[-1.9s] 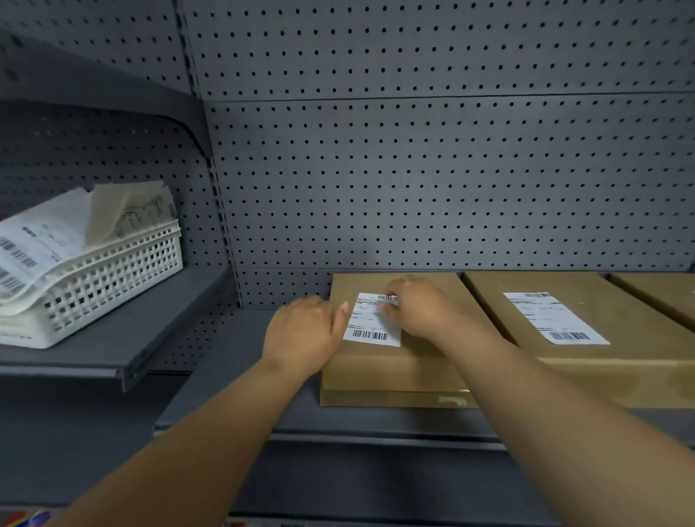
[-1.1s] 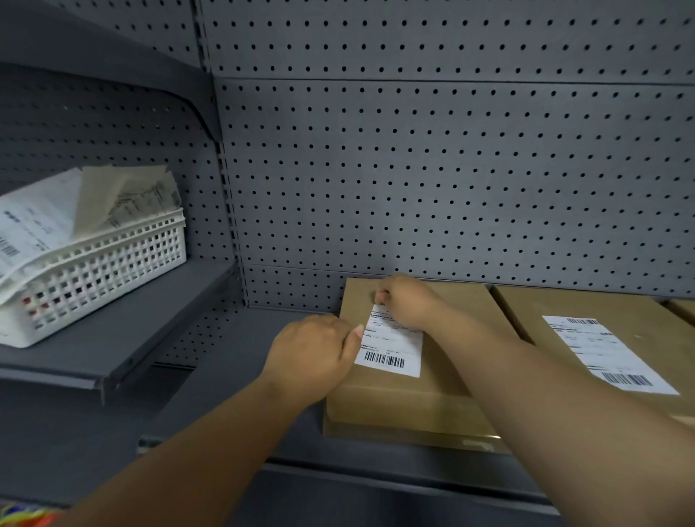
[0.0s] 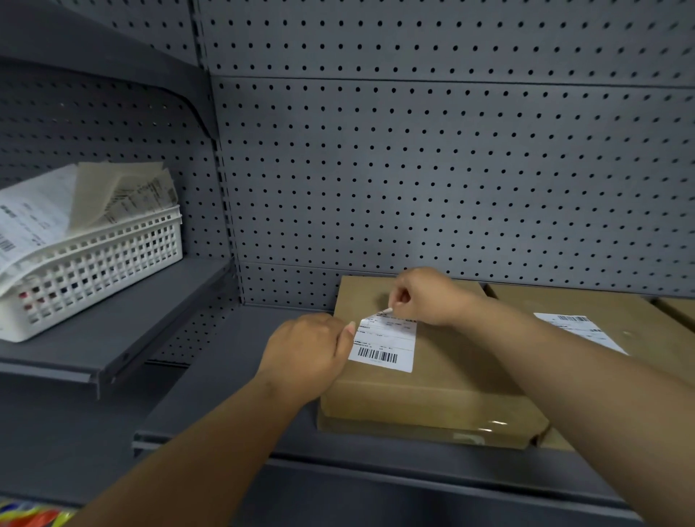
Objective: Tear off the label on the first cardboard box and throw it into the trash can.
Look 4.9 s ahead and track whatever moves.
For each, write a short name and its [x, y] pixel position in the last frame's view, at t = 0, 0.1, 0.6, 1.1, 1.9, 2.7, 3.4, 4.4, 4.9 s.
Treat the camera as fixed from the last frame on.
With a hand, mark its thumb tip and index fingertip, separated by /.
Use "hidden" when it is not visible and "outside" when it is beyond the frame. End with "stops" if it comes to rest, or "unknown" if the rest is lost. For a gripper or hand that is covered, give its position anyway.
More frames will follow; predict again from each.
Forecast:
white shipping label: [384, 341] [384, 342] [383, 345] [384, 346] [376, 290] [318, 295] hidden [279, 402] [280, 405]
left hand: [349, 319]/[340, 339] [349, 319]/[340, 339] [349, 320]/[343, 335] [349, 322]/[348, 330] [364, 278]/[331, 240] [352, 293]/[301, 278] [323, 330]/[339, 319] [324, 354]/[348, 338] [327, 355]/[352, 339]
right hand: [396, 303]/[392, 312] [397, 306]/[395, 313] [360, 312]/[362, 314] [366, 315]/[370, 320] [383, 247]/[387, 259] [402, 326]/[403, 323] [405, 355]/[397, 357] [405, 338]/[407, 339] [410, 330]/[405, 331]

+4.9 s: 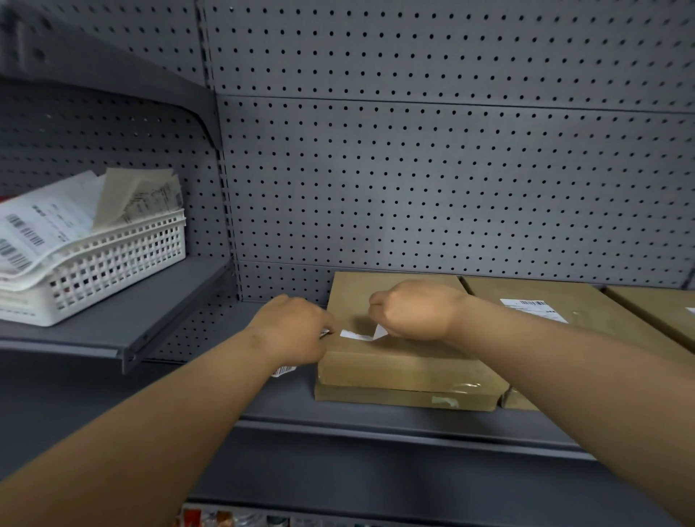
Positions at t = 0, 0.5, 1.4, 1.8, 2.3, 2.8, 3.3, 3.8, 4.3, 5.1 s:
white shipping label: [285, 371] [301, 372] [344, 305] hidden hidden hidden hidden hidden hidden hidden
torn white label strip: [364, 334] [357, 323] [358, 301] hidden hidden hidden hidden hidden hidden hidden
left hand: [323, 333]/[344, 321] [348, 342]/[338, 309] [374, 308]/[355, 293] [314, 286]/[305, 291] [295, 291]/[289, 297] [317, 288]/[302, 294] [305, 297]/[292, 302] [298, 303]/[286, 305] stops
right hand: [393, 310]/[389, 313] [378, 286]/[375, 291] [363, 290]/[363, 295] [375, 306]/[382, 313] [352, 314]/[353, 318] [343, 340]/[342, 341] [361, 326]/[360, 329] [377, 293]/[381, 300] [358, 290]/[362, 299] [407, 315]/[406, 319]

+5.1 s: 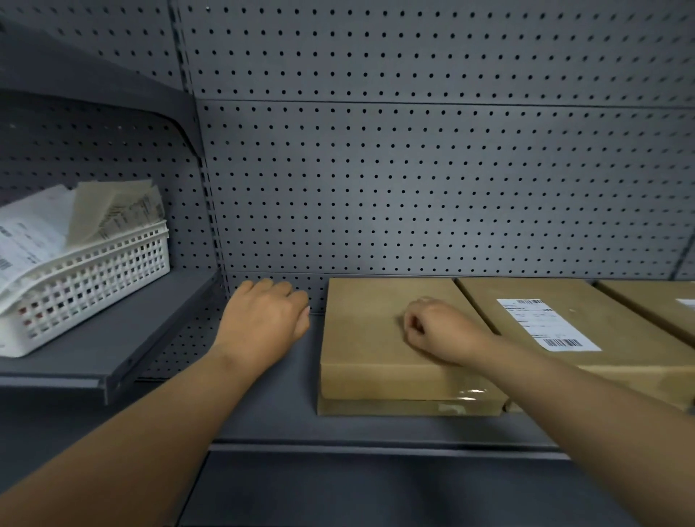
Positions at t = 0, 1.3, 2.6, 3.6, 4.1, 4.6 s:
left hand: [296, 313]/[283, 321] outside outside outside outside outside
right hand: [405, 323]/[405, 326] outside outside outside outside outside

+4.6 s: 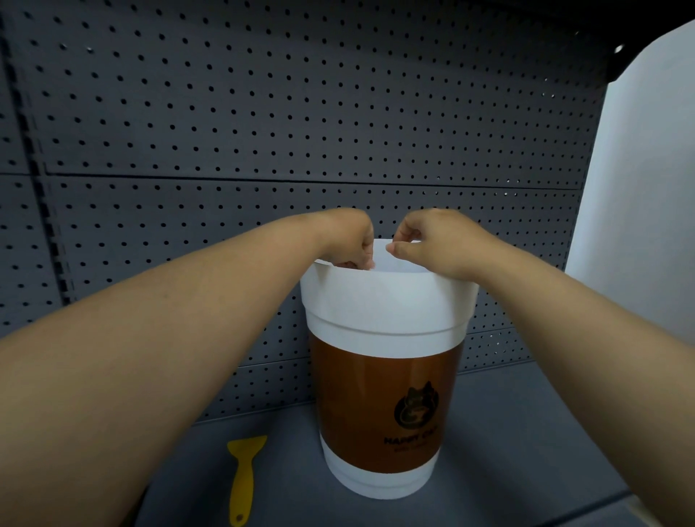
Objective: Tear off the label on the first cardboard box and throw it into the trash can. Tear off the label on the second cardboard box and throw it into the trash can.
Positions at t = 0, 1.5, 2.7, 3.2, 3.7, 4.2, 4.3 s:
left hand: [375, 263]/[366, 267] [270, 221]/[240, 248] outside outside outside outside outside
right hand: [384, 242]/[395, 245] [298, 229]/[310, 235] outside outside outside outside outside

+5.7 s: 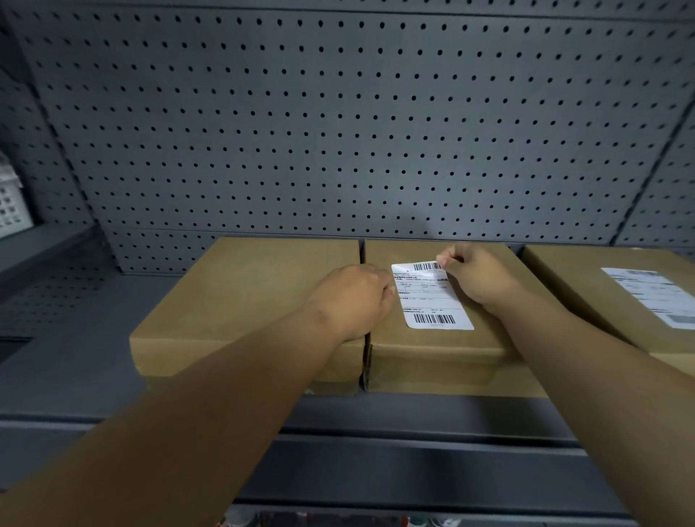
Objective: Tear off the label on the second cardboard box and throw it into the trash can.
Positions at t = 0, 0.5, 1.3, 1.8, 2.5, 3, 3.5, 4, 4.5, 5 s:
white shipping label: [430, 296] [432, 285] [433, 300] [522, 179] [410, 221] [395, 221] [381, 247] [370, 268] [379, 267] [383, 268]
left hand: [391, 279]/[381, 293] [390, 282]/[381, 293] [384, 281]/[377, 289] [381, 284]/[375, 294] [417, 234]/[380, 179] [415, 217]/[379, 230] [362, 237]/[359, 234] [359, 243]/[355, 243] [374, 240]/[363, 241] [380, 244]/[361, 245]
right hand: [436, 254]/[434, 266] [438, 247]/[449, 248] [394, 274]/[396, 275] [570, 147]/[562, 157] [413, 182]/[398, 197] [465, 184]/[455, 184] [413, 299]/[412, 300] [418, 301]/[417, 302] [435, 296]/[436, 298] [457, 296]/[455, 299]

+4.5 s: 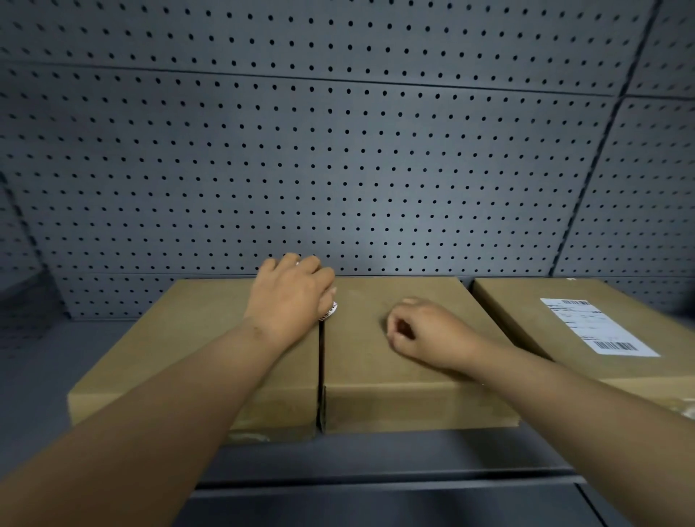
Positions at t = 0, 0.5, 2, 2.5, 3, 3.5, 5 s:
white shipping label: [330, 310] [333, 310] [312, 303] [335, 284] [455, 278] [619, 292] outside
left hand: [329, 282]/[319, 282] [334, 285]/[318, 286] [306, 275]/[297, 277] [330, 259]/[314, 263] [450, 256]/[432, 253] [617, 274]/[591, 271] outside
right hand: [389, 334]/[390, 335] [409, 332]/[408, 335] [365, 294]/[368, 303] [402, 349]/[401, 350] [510, 285]/[506, 291] [662, 289]/[660, 296] outside

